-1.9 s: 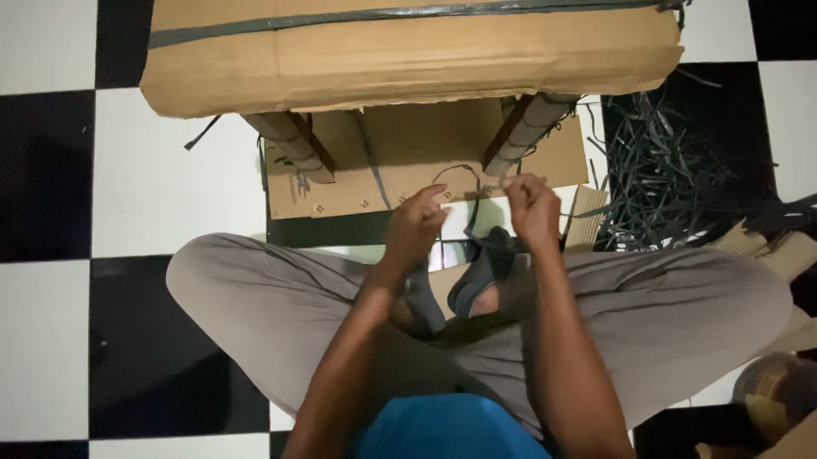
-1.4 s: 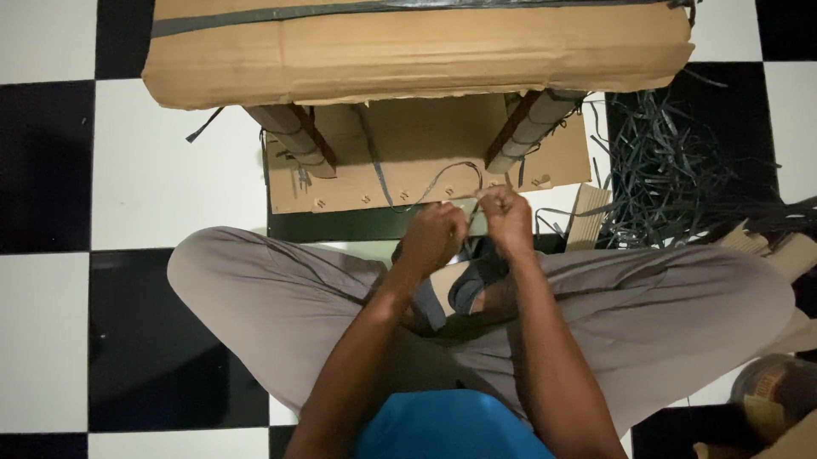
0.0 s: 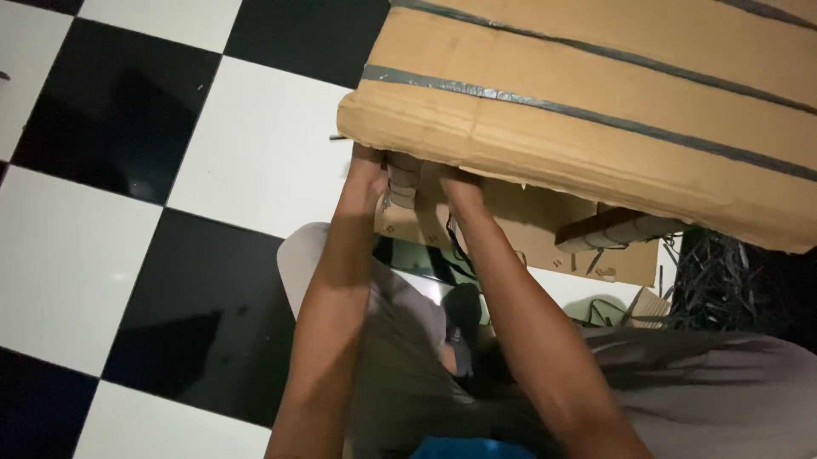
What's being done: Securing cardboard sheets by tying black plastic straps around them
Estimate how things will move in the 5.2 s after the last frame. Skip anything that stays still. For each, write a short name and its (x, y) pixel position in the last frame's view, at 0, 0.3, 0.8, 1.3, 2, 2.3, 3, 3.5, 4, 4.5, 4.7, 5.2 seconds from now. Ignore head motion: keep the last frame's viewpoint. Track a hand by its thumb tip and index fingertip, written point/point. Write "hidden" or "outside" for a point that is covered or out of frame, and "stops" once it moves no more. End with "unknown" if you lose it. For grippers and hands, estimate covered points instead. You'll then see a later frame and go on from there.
black plastic strap: (454, 242) (456, 244) (477, 179) (460, 214) (576, 223) (486, 220) (485, 202) (456, 207) outside (331, 163) outside outside
left hand: (356, 127)/(355, 117) (339, 120)/(343, 115) (366, 179)/(391, 182) (554, 239)/(562, 254) (539, 205)/(536, 213) (566, 218)/(560, 223) (557, 215)/(549, 218) (503, 193)/(509, 188) (385, 211)/(392, 198) (299, 117)/(304, 106) (316, 8)/outside outside
right hand: (457, 154)/(458, 156) (449, 164)/(451, 167) (488, 208)/(489, 203) (609, 221)/(611, 217) (603, 250)/(602, 246) (610, 242)/(610, 235) (725, 207)/(716, 197) (794, 178)/(771, 169) outside outside outside/(811, 102) outside

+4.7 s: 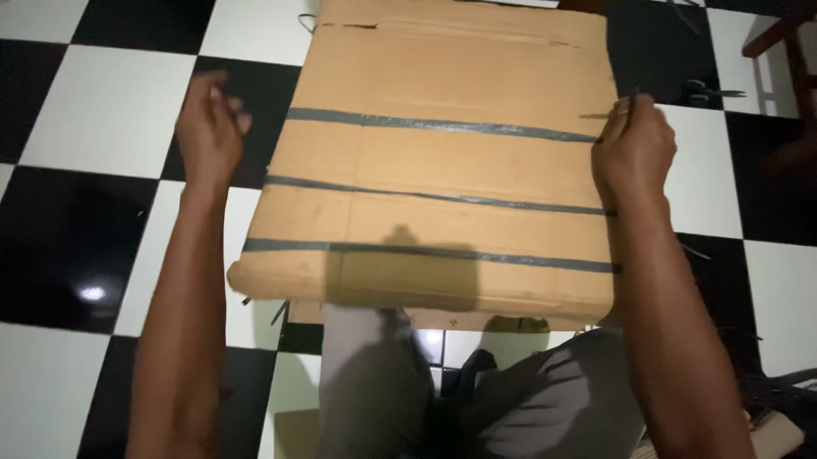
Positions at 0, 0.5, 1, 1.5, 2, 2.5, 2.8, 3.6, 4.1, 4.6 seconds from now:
black plastic strap: (628, 108) (327, 50) (441, 58) (444, 61) (426, 56) (430, 50) (430, 46) (425, 51) (421, 53) (417, 50)
left hand: (220, 95)/(232, 80) (424, 43)/(437, 42) (621, 77)/(623, 80) (629, 67)/(634, 55) (609, 79)/(632, 38) (612, 73)/(614, 78) (601, 79)/(628, 50) (616, 89)/(632, 79) (626, 48)/(609, 74) (632, 39)/(606, 74)
right hand: (624, 110)/(620, 115) (622, 108)/(618, 105) (652, 90)/(633, 92) (644, 90)/(637, 82) (637, 64)/(633, 50) (632, 80)/(633, 58) (634, 63)/(652, 55) (629, 76)/(616, 86) (605, 74)/(603, 99) (600, 95)/(603, 121)

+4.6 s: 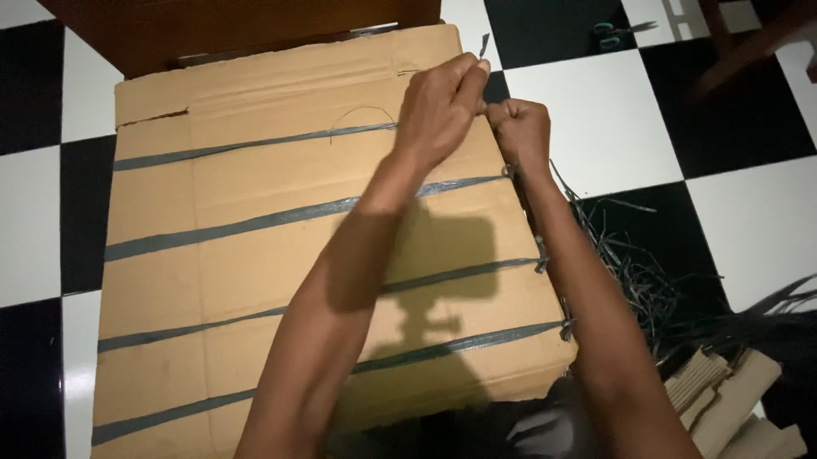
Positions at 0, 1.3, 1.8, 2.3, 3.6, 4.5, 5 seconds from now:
left hand: (481, 70)/(474, 105) (468, 111)/(470, 107) (469, 110)/(473, 108) (480, 113)/(476, 118) (474, 112)/(472, 116) (458, 107)/(458, 97) (488, 115)/(487, 97)
right hand: (489, 113)/(500, 137) (489, 113)/(490, 110) (491, 98)/(487, 95) (494, 101)/(497, 102) (495, 105)/(495, 118) (494, 135)/(492, 141) (497, 139)/(489, 141)

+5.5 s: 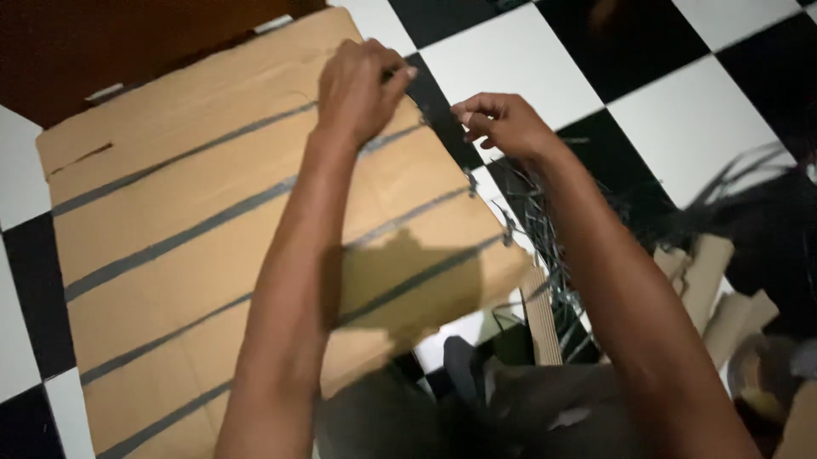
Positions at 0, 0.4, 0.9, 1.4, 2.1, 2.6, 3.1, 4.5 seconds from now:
black plastic strap: hidden hidden hidden (530, 325) (545, 319) (545, 300) (552, 306) (527, 296)
left hand: (409, 71)/(401, 71) (470, 92)/(468, 71) (586, 289)/(592, 282) (521, 327)/(518, 323) (530, 329)/(528, 324) (535, 310)/(537, 303) (550, 318)/(538, 323) (522, 298)/(518, 284)
right hand: (466, 122)/(457, 119) (530, 195)/(522, 186) (539, 308)/(535, 296) (547, 329)/(541, 332) (566, 321)/(570, 309) (556, 312)/(556, 307) (567, 293)/(579, 282) (539, 316)/(539, 308)

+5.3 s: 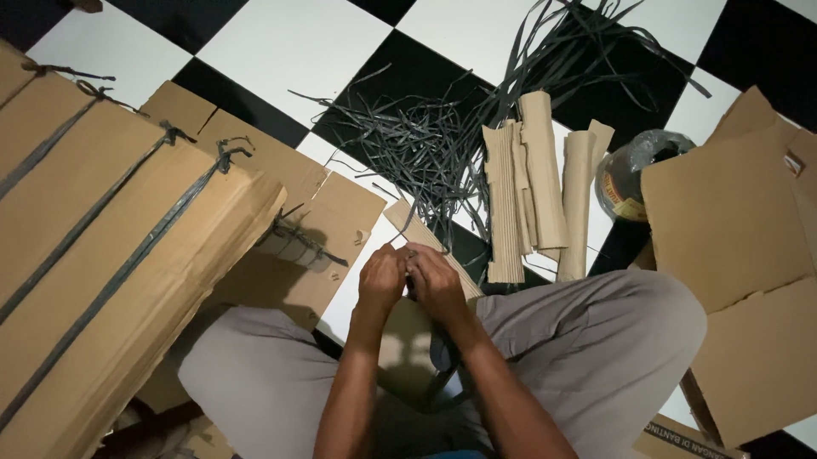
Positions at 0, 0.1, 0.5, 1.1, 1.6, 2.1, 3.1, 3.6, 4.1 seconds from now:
black plastic strap: (407, 258) (407, 259) (414, 249) (424, 251) (426, 251) (422, 248) (421, 248) (425, 245) (417, 248)
left hand: (404, 263)/(401, 264) (404, 256)/(406, 257) (410, 255)/(409, 250) (423, 254)/(423, 245) (424, 254)/(425, 247) (419, 255)/(418, 245) (416, 251)/(420, 243) (422, 249)/(422, 244) (412, 246)/(412, 244)
right hand: (406, 262)/(409, 267) (404, 261)/(408, 265) (418, 255)/(418, 254) (430, 246)/(429, 245) (432, 248)/(434, 246) (426, 253)/(424, 246) (425, 251)/(420, 252) stops

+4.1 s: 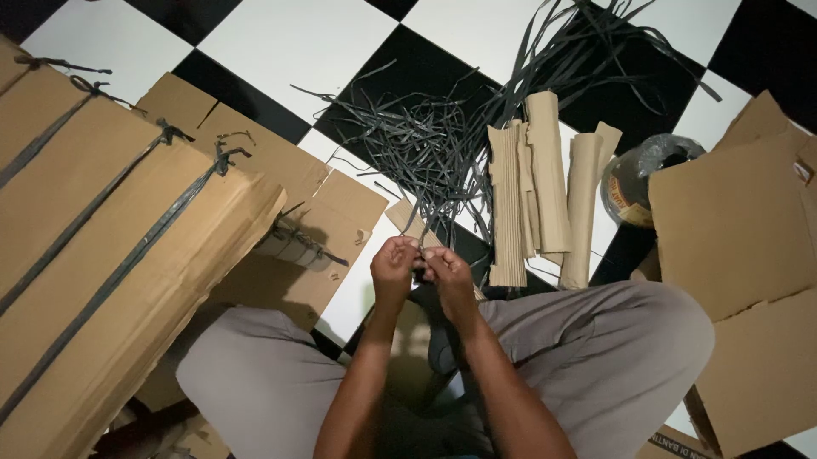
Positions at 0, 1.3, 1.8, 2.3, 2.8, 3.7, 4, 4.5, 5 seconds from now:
black plastic strap: (420, 249) (436, 252) (456, 266) (416, 253) (446, 260) (426, 266) (415, 281) (418, 266) (425, 259)
left hand: (415, 246)/(415, 244) (433, 256)/(433, 259) (455, 278)/(450, 289) (407, 237)/(419, 247) (429, 287)/(432, 290) (418, 268)/(419, 276) (420, 260)/(425, 258) (421, 263)/(422, 264) (425, 274)/(430, 272)
right hand: (426, 252)/(424, 253) (445, 246)/(443, 260) (468, 243)/(468, 253) (415, 281)/(411, 281) (455, 249)/(446, 236) (435, 257)/(429, 274) (416, 303)/(416, 303) (426, 272)/(418, 278) (438, 258)/(434, 249)

